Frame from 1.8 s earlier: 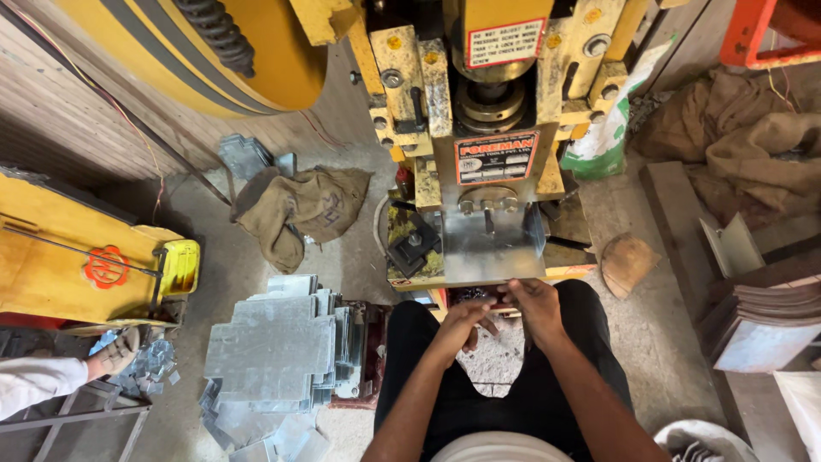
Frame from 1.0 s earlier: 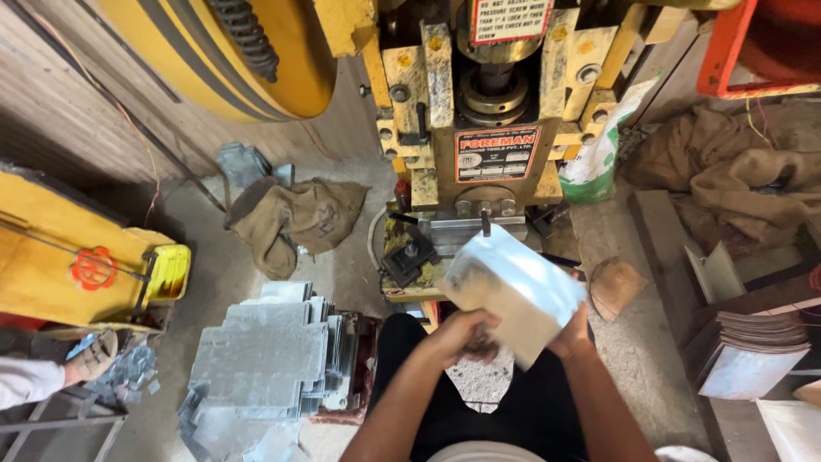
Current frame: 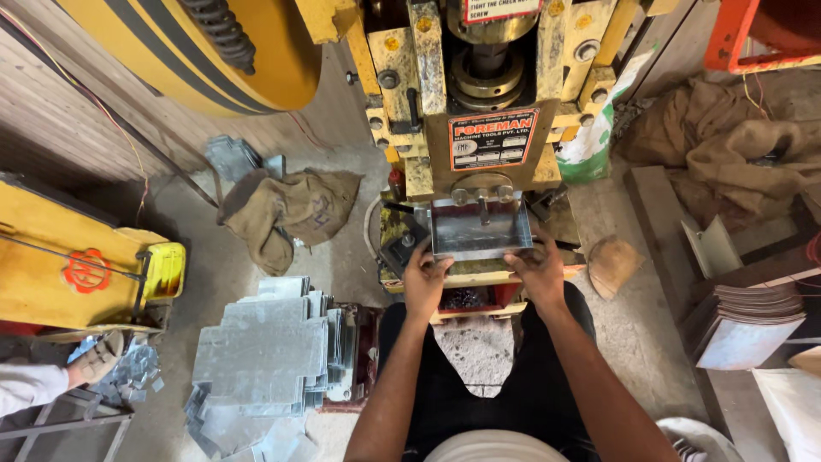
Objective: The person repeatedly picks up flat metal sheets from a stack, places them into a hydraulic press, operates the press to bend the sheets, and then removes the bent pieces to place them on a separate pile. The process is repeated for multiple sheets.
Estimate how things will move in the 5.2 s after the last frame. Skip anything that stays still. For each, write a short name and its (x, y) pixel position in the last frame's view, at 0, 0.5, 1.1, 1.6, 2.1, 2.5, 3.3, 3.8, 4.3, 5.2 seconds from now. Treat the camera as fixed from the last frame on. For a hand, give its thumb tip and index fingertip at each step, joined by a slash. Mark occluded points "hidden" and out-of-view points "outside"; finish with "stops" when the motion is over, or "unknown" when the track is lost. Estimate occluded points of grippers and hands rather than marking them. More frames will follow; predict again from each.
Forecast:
galvanized metal sheet: (481, 230) (487, 238) (477, 278) hidden hidden hidden hidden hidden hidden hidden
galvanized metal sheet: (260, 353) (260, 353) (260, 353) (260, 353) (229, 372) (279, 340) (510, 332) (491, 273) (490, 265) (490, 275)
left hand: (450, 262)/(433, 240) (461, 266)/(430, 239) (439, 331)/(438, 320) (356, 310)/(346, 304) (191, 410)/(185, 422) (247, 367)/(234, 361) (476, 354)/(476, 360) (444, 301)/(451, 301) (435, 288)/(447, 290) (469, 316)/(489, 304)
right hand: (509, 259)/(530, 229) (507, 256)/(531, 228) (522, 282)/(526, 268) (378, 403)/(365, 404) (460, 333)/(446, 336) (501, 321)/(488, 324) (574, 315)/(544, 311) (536, 290)/(531, 273) (545, 265)/(540, 249) (513, 390)/(496, 381)

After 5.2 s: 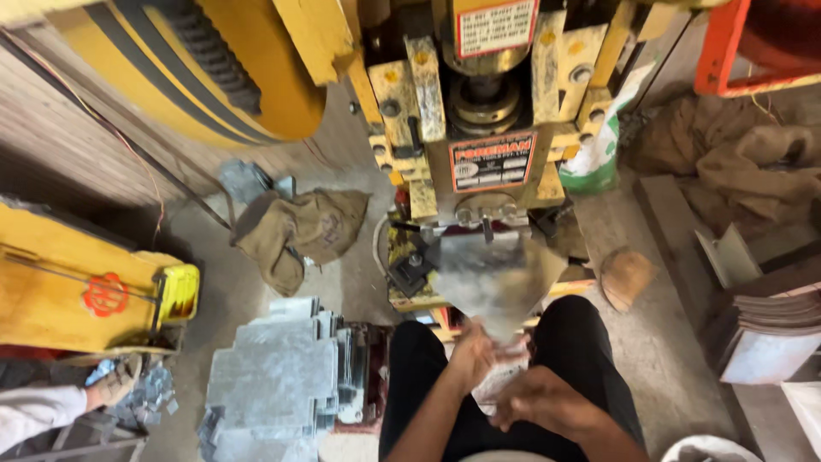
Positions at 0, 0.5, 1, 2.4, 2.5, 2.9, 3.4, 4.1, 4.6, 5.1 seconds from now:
galvanized metal sheet: (498, 276) (493, 266) (491, 262) (486, 254) (487, 251) (490, 248) (502, 242) (493, 243) (488, 235) (497, 243)
left hand: (476, 317)/(497, 304) (443, 296)/(452, 294) (440, 297)/(454, 298) (453, 285)/(448, 270) (454, 289)/(445, 272) (486, 315)/(491, 319) (502, 263)/(511, 281) (458, 276)/(443, 251) (454, 266)/(438, 244) (465, 271)/(442, 244)
right hand: (522, 393)/(504, 383) (549, 295)/(551, 269) (554, 278)/(547, 271) (501, 287)/(497, 288) (501, 285)/(498, 286) (507, 288)/(503, 288) (562, 275)/(527, 282) (513, 272)/(540, 235) (519, 260)/(538, 234) (531, 253)/(545, 231)

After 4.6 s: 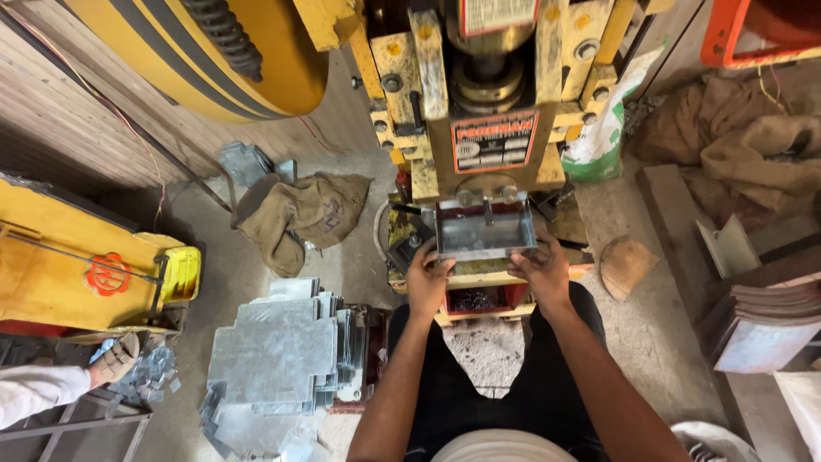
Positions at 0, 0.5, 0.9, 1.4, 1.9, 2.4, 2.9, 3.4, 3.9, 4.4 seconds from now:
galvanized metal sheet: (485, 231) (493, 238) (471, 276) outside hidden hidden hidden hidden hidden hidden
galvanized metal sheet: (272, 353) (272, 353) (272, 353) (272, 353) (254, 366) (404, 317) (497, 299) (495, 268) (495, 263) (497, 251)
left hand: (452, 263)/(437, 241) (463, 267)/(440, 241) (444, 322)/(454, 317) (373, 306)/(364, 301) (215, 389)/(199, 400) (366, 343)/(367, 337) (446, 314)/(445, 303) (449, 292)/(451, 289) (426, 280)/(446, 277) (419, 277)/(457, 265)
right hand: (516, 256)/(536, 231) (529, 249)/(542, 228) (525, 267)/(541, 252) (369, 405)/(358, 412) (463, 326)/(449, 330) (530, 312)/(511, 338) (555, 312)/(546, 300) (547, 285)/(552, 266) (571, 260)/(543, 260) (558, 256)/(551, 251)

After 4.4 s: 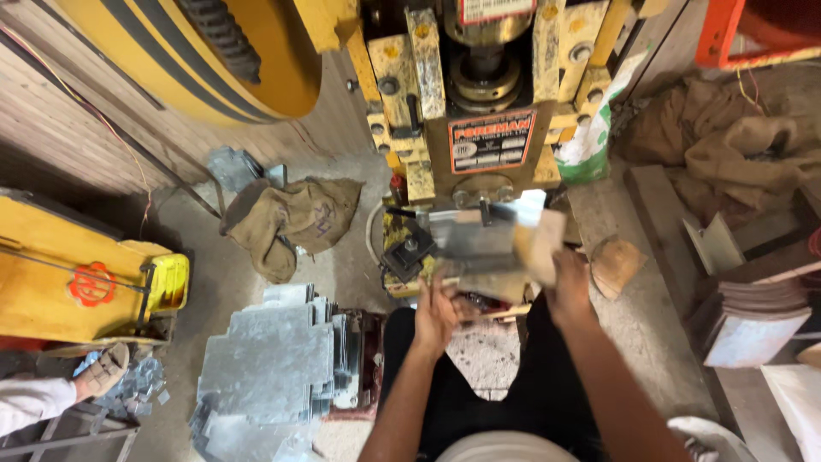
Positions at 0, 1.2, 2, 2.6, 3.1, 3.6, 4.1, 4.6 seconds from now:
galvanized metal sheet: (494, 250) (485, 254) (502, 245) (483, 248) (486, 231) (500, 285) (483, 235) (479, 228)
left hand: (416, 279)/(453, 266) (431, 283)/(450, 287) (438, 276)/(463, 268) (455, 302)/(464, 295) (495, 246)/(504, 261) (471, 297)/(482, 304) (454, 269)/(444, 253) (447, 260)/(428, 257)
right hand: (553, 254)/(546, 249) (551, 262)/(539, 272) (545, 263)/(545, 259) (501, 284)/(499, 286) (529, 284)/(516, 284) (564, 259)/(525, 264) (505, 264)/(531, 226) (505, 254)/(538, 222)

